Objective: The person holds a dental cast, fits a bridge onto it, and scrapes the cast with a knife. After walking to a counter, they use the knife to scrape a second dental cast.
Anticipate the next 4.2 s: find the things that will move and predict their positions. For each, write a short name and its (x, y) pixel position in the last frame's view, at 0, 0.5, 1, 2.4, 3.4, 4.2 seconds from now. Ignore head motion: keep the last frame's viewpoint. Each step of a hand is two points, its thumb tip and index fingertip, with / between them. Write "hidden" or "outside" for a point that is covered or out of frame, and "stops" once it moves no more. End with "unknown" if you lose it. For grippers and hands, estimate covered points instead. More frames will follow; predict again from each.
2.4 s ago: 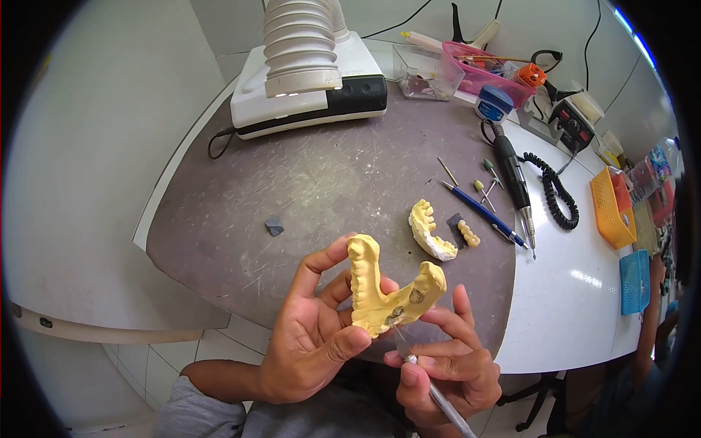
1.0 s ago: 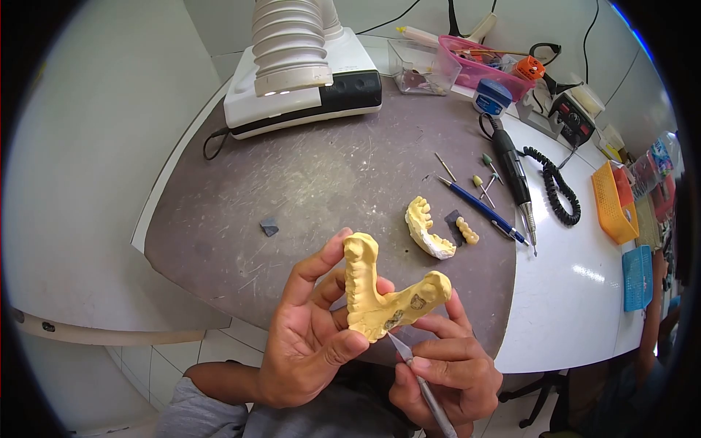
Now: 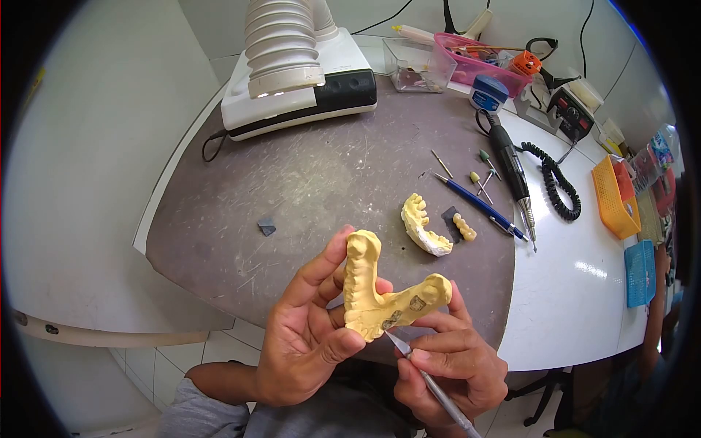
yellow dental cast with gray marks: (378, 303) (378, 303) (377, 303) (379, 304) (358, 189) (374, 138)
silver craft knife: (432, 384) (433, 385) (431, 385) (433, 384) (603, 317) (445, 159)
left hand: (360, 341)/(340, 235) (360, 337)/(344, 235) (359, 339)/(340, 231) (360, 335)/(345, 235) (322, 233)/(384, 192) (371, 136)/(365, 107)
right hand: (389, 358)/(413, 354) (390, 360)/(417, 355) (388, 359)/(414, 353) (392, 358)/(415, 354) (565, 297)/(573, 278) (506, 48)/(504, 50)

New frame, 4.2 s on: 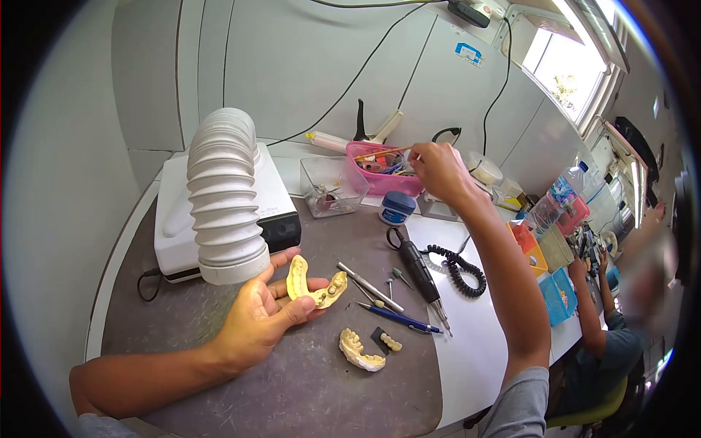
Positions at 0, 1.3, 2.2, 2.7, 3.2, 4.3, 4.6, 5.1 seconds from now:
yellow dental cast with gray marks: (312, 291) (310, 283) (316, 288) (318, 301) (307, 305) (301, 302) (299, 313) outside
silver craft knife: (369, 287) (369, 287) (369, 287) (369, 287) (369, 287) (456, 281) (522, 433) outside
blue and clear toothbrush: hidden (379, 226) (391, 300) (399, 266) (381, 260) (395, 275) (395, 275) hidden
left hand: (314, 299)/(296, 254) (295, 284)/(298, 251) (304, 288)/(305, 257) (300, 286)/(313, 261) (279, 274)/(314, 269) (279, 284)/(306, 268) (275, 291)/(307, 271) outside
right hand: (417, 162)/(414, 162) (399, 262)/(381, 227) (417, 332)/(383, 289) (420, 287)/(403, 260) (394, 290)/(389, 286) (452, 288)/(459, 280) (525, 435)/(519, 416) outside

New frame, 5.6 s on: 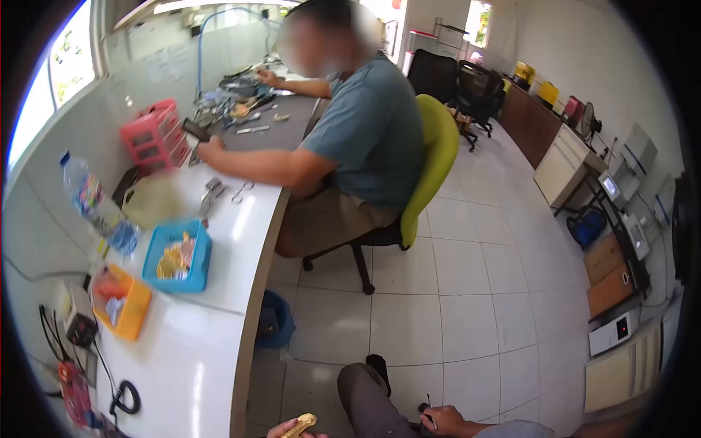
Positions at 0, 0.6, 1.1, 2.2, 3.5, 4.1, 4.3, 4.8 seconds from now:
yellow dental cast with gray marks: (300, 425) (567, 203) (534, 130) (447, 60) (368, 33) (373, 32) (379, 35) (397, 34)
silver craft knife: (432, 413) hidden hidden (471, 83) (426, 54) (419, 54) (426, 56) hidden
left hand: outside/(299, 421) (566, 174)/(546, 201) (526, 116)/(527, 131) (443, 54)/(442, 62) (366, 29)/(367, 34) (371, 28)/(374, 33) (378, 32)/(380, 37) (396, 32)/(399, 35)
right hand: (422, 417)/(426, 416) (494, 397)/(493, 399) (534, 283)/(532, 287) (466, 83)/(466, 86) (421, 56)/(429, 53) (415, 55)/(422, 54) (422, 57)/(428, 57) (443, 63)/(448, 67)

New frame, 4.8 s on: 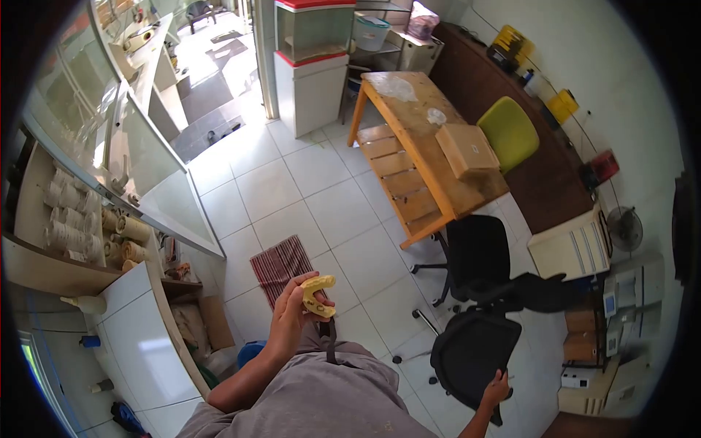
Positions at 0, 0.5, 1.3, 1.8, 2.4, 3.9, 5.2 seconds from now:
yellow dental cast with gray marks: (314, 298) (238, 145) (193, 39) (182, 44) (179, 33) (157, 49) (153, 48)
silver craft knife: hidden hidden hidden (201, 18) (187, 26) (160, 42) (159, 44)
black mesh office chair with headrest: (475, 348) (461, 241) hidden hidden hidden hidden hidden
left hand: (298, 285)/(317, 275) (225, 138)/(240, 140) (185, 39)/(193, 39) (180, 43)/(184, 44) (181, 30)/(182, 31) (159, 50)/(154, 50) (149, 50)/(153, 52)
right hand: (500, 369)/(506, 370) (424, 287)/(425, 297) (281, 106)/(282, 110) (198, 19)/(197, 21) (183, 30)/(183, 28) (158, 45)/(159, 45) (157, 48)/(157, 47)

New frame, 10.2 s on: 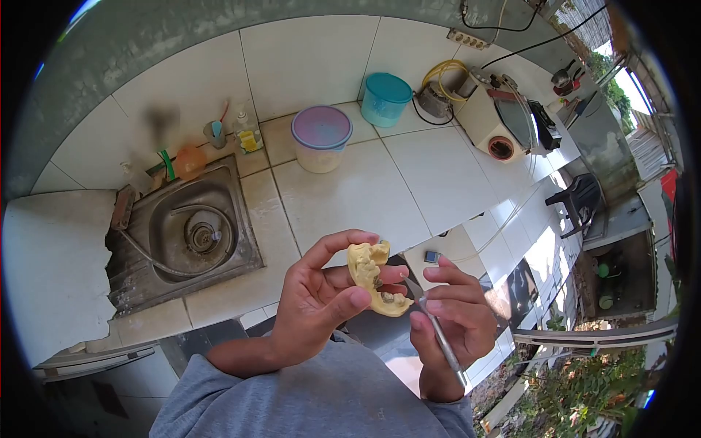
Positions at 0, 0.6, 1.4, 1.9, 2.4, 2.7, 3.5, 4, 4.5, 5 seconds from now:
yellow dental cast with gray marks: (371, 281) (357, 279) (347, 292) (358, 297) (352, 299) (347, 304) (341, 302) (344, 291) (361, 280) (364, 290)
silver craft knife: (438, 332) (443, 347) (423, 361) (435, 344) (425, 374) (421, 373) (413, 368) (411, 366) (456, 343) (452, 353)
left hand: (362, 293)/(368, 233) (350, 293)/(353, 230) (344, 325)/(335, 238) (347, 320)/(356, 239) (349, 333)/(343, 242) (359, 348)/(342, 261) (347, 342)/(331, 252) (347, 330)/(333, 241) (339, 284)/(361, 229) (349, 300)/(363, 236)
right hand: (406, 313)/(437, 302) (411, 328)/(433, 319) (382, 337)/(405, 333) (404, 334)/(434, 319) (392, 351)/(417, 347) (384, 348)/(405, 346) (378, 351)/(401, 341) (376, 340)/(398, 338) (433, 325)/(454, 307) (421, 333)/(446, 315)

